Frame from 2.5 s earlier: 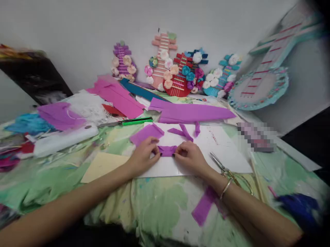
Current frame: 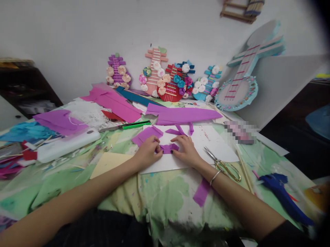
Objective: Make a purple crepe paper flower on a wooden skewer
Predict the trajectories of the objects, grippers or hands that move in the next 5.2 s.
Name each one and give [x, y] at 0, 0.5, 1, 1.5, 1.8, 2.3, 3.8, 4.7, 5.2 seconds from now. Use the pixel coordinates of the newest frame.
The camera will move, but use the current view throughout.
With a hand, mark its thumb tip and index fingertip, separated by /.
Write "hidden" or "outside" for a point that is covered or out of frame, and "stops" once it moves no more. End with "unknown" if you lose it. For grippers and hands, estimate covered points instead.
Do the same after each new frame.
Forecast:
left hand: [162, 150]/[159, 154] [163, 152]/[166, 153] [163, 158]/[168, 155] [158, 158]/[159, 157] [157, 159]/[158, 159] [158, 155]/[161, 156] [168, 150]/[166, 151] [164, 149]/[166, 147] [163, 150]/[165, 149]
right hand: [173, 149]/[171, 142] [175, 150]/[169, 151] [174, 156]/[169, 158] [176, 158]/[175, 158] [181, 158]/[181, 162] [170, 153]/[171, 147] [170, 152]/[169, 151] [178, 147]/[176, 146] [179, 149]/[177, 148]

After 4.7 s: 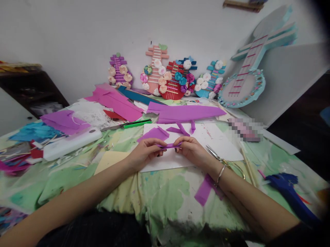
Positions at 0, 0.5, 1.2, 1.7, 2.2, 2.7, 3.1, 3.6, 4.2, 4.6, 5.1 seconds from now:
folded purple crepe paper strip: [170, 146] [169, 146] [170, 144] [169, 146] [170, 145] [170, 144] [171, 144] [170, 144] [169, 147] [169, 147] [168, 153]
left hand: [163, 147]/[166, 146] [163, 148]/[164, 147] [165, 148]/[166, 144] [166, 151]/[165, 144] [164, 147]/[163, 143] [163, 148]/[164, 143] [166, 148]/[165, 141] [164, 147]/[165, 144] [165, 149]/[166, 141] [162, 146]/[163, 139] [167, 153]/[168, 146]
right hand: [178, 145]/[176, 144] [179, 147]/[177, 146] [178, 144]/[178, 142] [178, 146]/[174, 139] [178, 144]/[178, 142] [179, 143]/[179, 140] [179, 139]/[179, 140] [179, 140]/[180, 138] [175, 144]/[174, 143] [177, 143]/[173, 142] [170, 156]/[171, 157]

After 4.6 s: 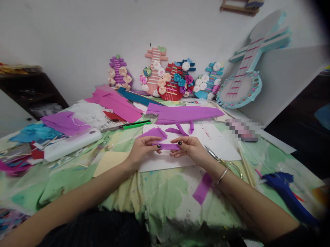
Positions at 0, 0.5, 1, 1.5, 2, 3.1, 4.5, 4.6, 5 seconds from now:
folded purple crepe paper strip: [168, 147] [166, 153] [167, 155] [167, 155] [166, 156] [195, 134] [196, 140] stops
purple crepe paper square: [152, 134] [152, 134] [152, 134] [152, 134] [152, 134] [154, 137] [163, 142] [163, 144] [166, 147]
left hand: [161, 146]/[162, 139] [166, 153]/[167, 146] [167, 153]/[168, 151] [167, 154]/[168, 152] [167, 153]/[165, 156] [152, 144]/[153, 138] [146, 138]/[152, 136] [154, 142]/[158, 138] [160, 155]/[162, 158]
right hand: [176, 143]/[171, 142] [169, 156]/[170, 156] [169, 154]/[171, 157] [171, 153]/[171, 157] [168, 154]/[168, 158] [202, 134]/[198, 129] [174, 149]/[171, 150] [173, 153]/[169, 154] [175, 157]/[170, 155]

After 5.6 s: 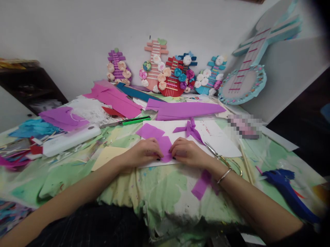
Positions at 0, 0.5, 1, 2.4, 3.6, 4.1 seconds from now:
left hand: [161, 155]/[164, 159] [162, 152]/[166, 151] [162, 153]/[165, 149] [164, 153]/[168, 153] [164, 176]/[169, 164] [167, 184]/[173, 160]
right hand: [176, 157]/[173, 159] [171, 153]/[166, 149] [169, 155]/[166, 151] [167, 155]/[163, 157] [172, 151]/[167, 153] [174, 150]/[170, 148]

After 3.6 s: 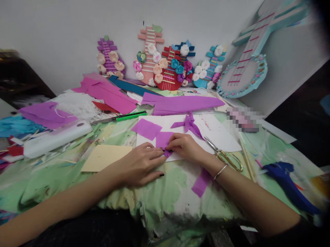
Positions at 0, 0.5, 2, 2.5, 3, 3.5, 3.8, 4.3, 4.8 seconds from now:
left hand: [162, 174]/[168, 161] [166, 183]/[172, 157] [165, 180]/[173, 157] [163, 180]/[172, 159] [163, 181]/[173, 158] [162, 179]/[170, 158] [162, 176]/[170, 157] [156, 152]/[159, 148] [158, 148]/[160, 147]
right hand: [170, 147]/[165, 150] [173, 146]/[168, 144] [172, 147]/[169, 142] [179, 143]/[174, 139] [173, 145]/[171, 139] [174, 143]/[172, 141] [170, 150]/[169, 144] [171, 151]/[171, 141] [163, 154]/[160, 150]

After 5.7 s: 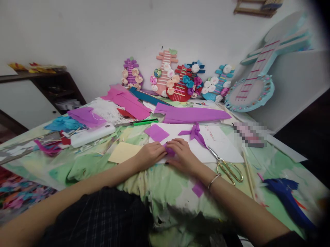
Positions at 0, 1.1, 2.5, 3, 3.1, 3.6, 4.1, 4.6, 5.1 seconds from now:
left hand: [167, 154]/[166, 154] [162, 152]/[165, 154] [166, 150]/[168, 152] [168, 152]/[168, 151] [169, 152]/[169, 151] [168, 152]/[169, 152] [168, 152]/[169, 153] [166, 163]/[174, 162] [167, 172]/[173, 162]
right hand: [168, 160]/[165, 149] [175, 154]/[171, 157] [178, 153]/[174, 154] [175, 153]/[173, 152] [174, 154]/[172, 152] [174, 154]/[173, 154] [173, 153]/[169, 156] [173, 153]/[169, 156] [177, 153]/[170, 149]

